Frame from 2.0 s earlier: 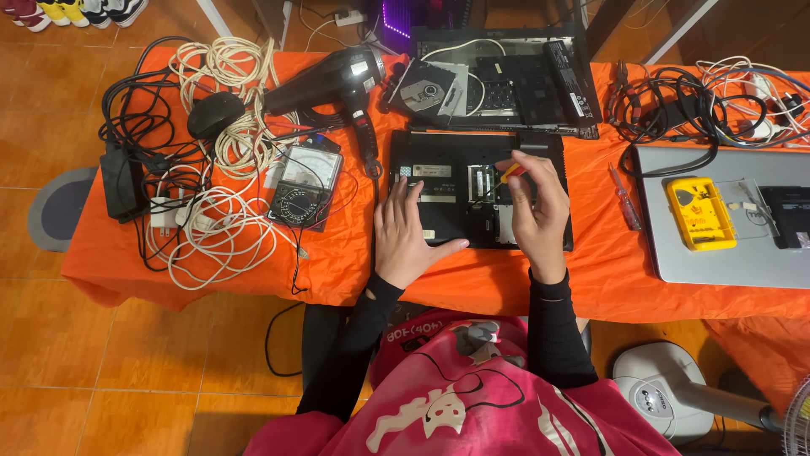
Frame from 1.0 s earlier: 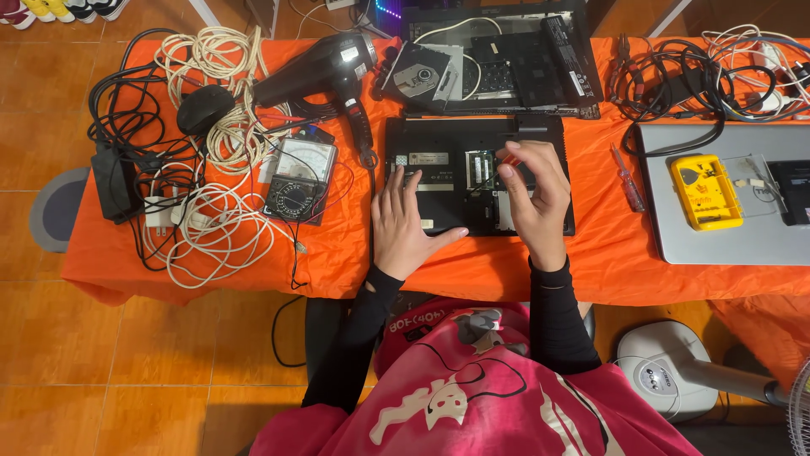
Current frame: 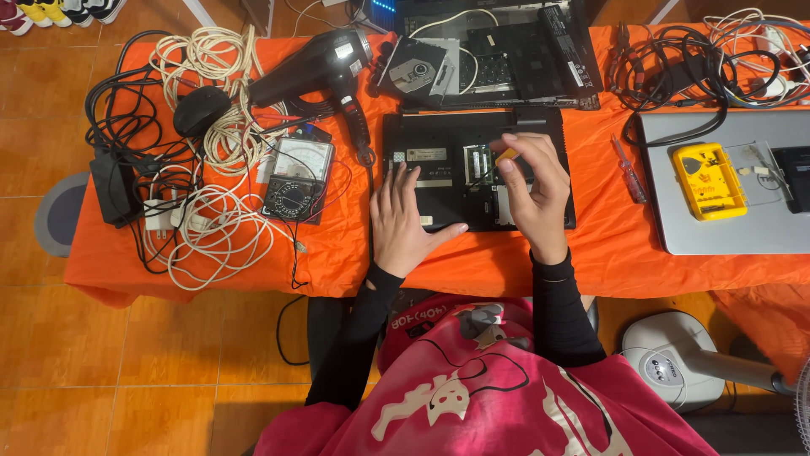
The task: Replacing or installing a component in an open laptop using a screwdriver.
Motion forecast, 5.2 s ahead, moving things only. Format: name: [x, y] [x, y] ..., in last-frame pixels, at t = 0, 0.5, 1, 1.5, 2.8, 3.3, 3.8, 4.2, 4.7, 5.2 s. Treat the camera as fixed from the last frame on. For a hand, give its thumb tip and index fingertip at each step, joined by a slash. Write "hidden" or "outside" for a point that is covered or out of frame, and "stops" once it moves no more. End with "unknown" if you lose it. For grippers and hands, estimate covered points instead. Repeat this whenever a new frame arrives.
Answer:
yellow and red screwdriver: [501, 160] [502, 158] [506, 159] [503, 158] [494, 152] [487, 149] [490, 154] [489, 153] [495, 156] [495, 159]
right hand: [500, 159]/[503, 137] [503, 158]/[508, 133] [504, 161]/[508, 132] [505, 159]/[507, 132] [490, 153]/[491, 129] [484, 154]/[489, 136] [490, 147]/[490, 132] [486, 150]/[486, 132] [494, 152]/[495, 133] [499, 152]/[498, 133]

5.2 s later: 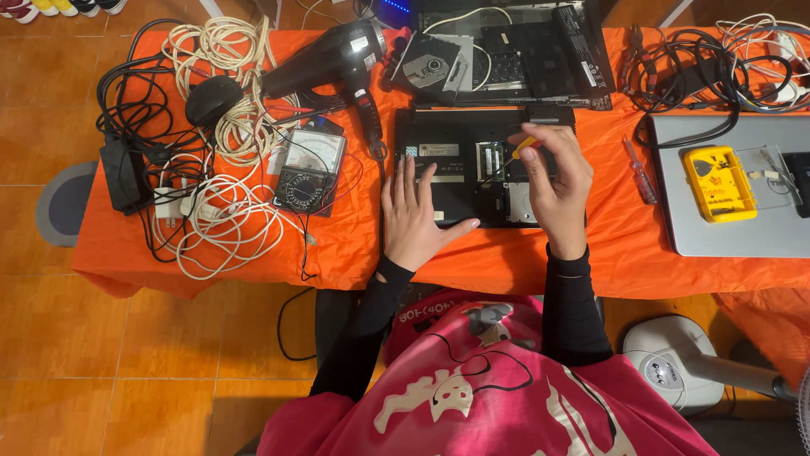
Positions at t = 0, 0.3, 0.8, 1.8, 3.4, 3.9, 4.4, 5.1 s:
yellow and red screwdriver: [516, 153] [518, 153] [523, 151] [521, 148] [522, 171] [528, 164] [525, 162] [514, 168]
left hand: [476, 221]/[428, 162] [475, 221]/[429, 162] [477, 220]/[430, 160] [476, 219]/[430, 160] [512, 171]/[526, 148] [516, 162]/[531, 143] [507, 161]/[528, 138] [501, 167]/[514, 146]

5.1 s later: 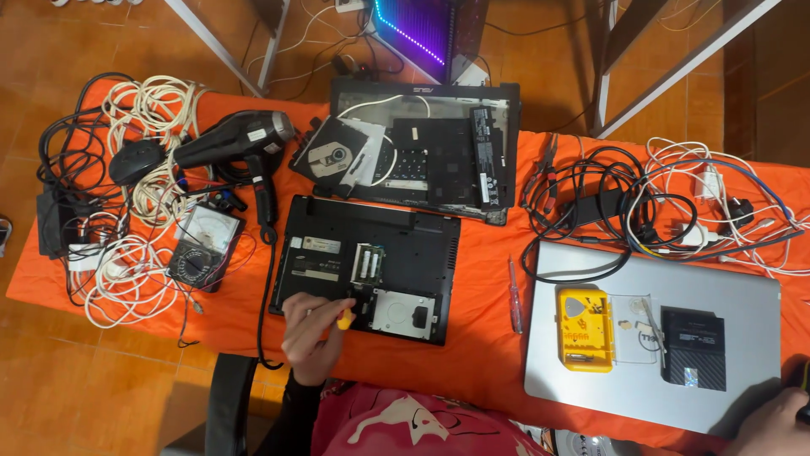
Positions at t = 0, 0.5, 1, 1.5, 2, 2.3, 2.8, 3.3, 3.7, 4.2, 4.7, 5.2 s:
yellow and red screwdriver: [347, 315] [370, 317] [360, 312] [372, 321] [369, 321] [364, 325] [368, 329] [369, 339] [375, 328] [369, 316] [361, 323] [360, 323]
left hand: [342, 308]/[346, 299] [369, 316]/[365, 311] [365, 323]/[362, 311] [356, 235]/[361, 215] [358, 223]/[364, 211] [353, 217]/[361, 212] [327, 211]/[327, 226] [323, 214]/[315, 239] [326, 215]/[318, 240] [299, 233]/[319, 202] [305, 227]/[322, 198] [309, 228]/[326, 202]
right hand: [791, 402]/[790, 385] [664, 362]/[685, 356] [370, 334]/[363, 316] [375, 327]/[370, 319] [372, 325]/[365, 315] [366, 326]/[362, 318] [368, 334]/[364, 325] [369, 343]/[366, 335] [376, 329]/[374, 321] [369, 321]/[367, 311] [361, 330]/[361, 317] [360, 334]/[362, 324]

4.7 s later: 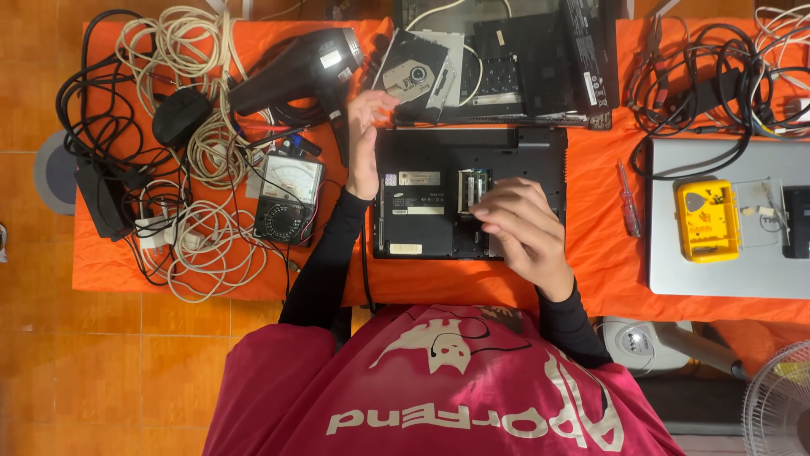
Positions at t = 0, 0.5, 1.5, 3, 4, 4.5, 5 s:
left hand: [372, 128]/[380, 93] [378, 128]/[386, 98] [390, 124]/[394, 108] stops
right hand: [479, 227]/[478, 212] [478, 230]/[480, 219] [478, 234]/[479, 220] [479, 235]/[479, 224] [469, 245]/[473, 231] [470, 240]/[478, 230] [465, 247]/[469, 236]

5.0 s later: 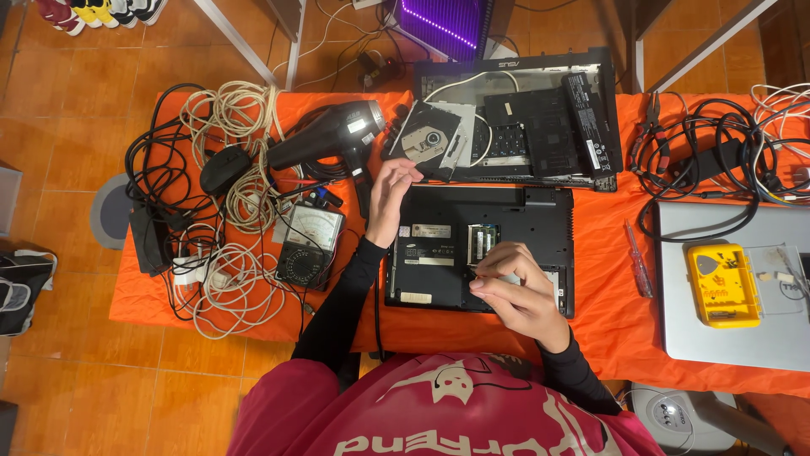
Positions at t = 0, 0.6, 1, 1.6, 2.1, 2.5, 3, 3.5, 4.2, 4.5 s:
yellow and red screwdriver: [477, 280] [478, 279] [478, 279] [477, 281] [481, 271] [494, 263] [505, 257] [512, 253] [521, 242] [520, 243]
right hand: [471, 294]/[473, 284] [472, 296]/[474, 284] [472, 295]/[474, 283] [471, 296]/[473, 284] [480, 284]/[481, 273] [494, 270]/[499, 255] [507, 258]/[516, 237] [519, 253]/[525, 227] [521, 239]/[542, 215] [527, 239]/[535, 217]

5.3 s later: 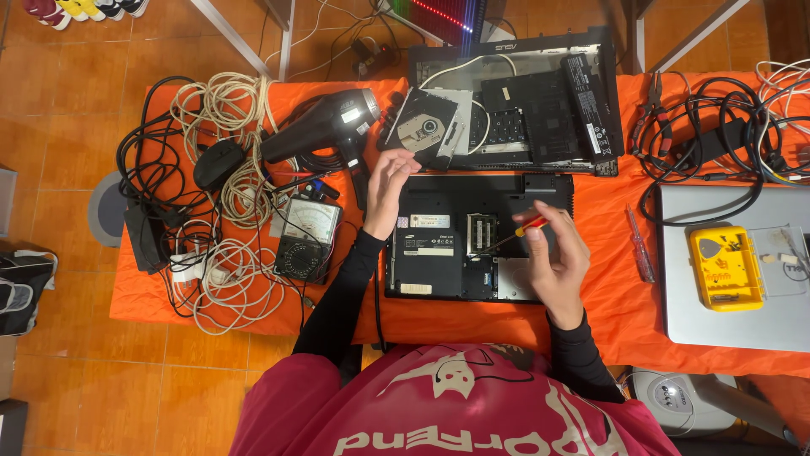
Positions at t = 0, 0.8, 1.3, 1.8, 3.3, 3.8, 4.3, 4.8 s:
yellow and red screwdriver: [519, 233] [514, 238] stops
right hand: [528, 228]/[534, 204] [523, 237]/[528, 211] [513, 241]/[520, 222] stops

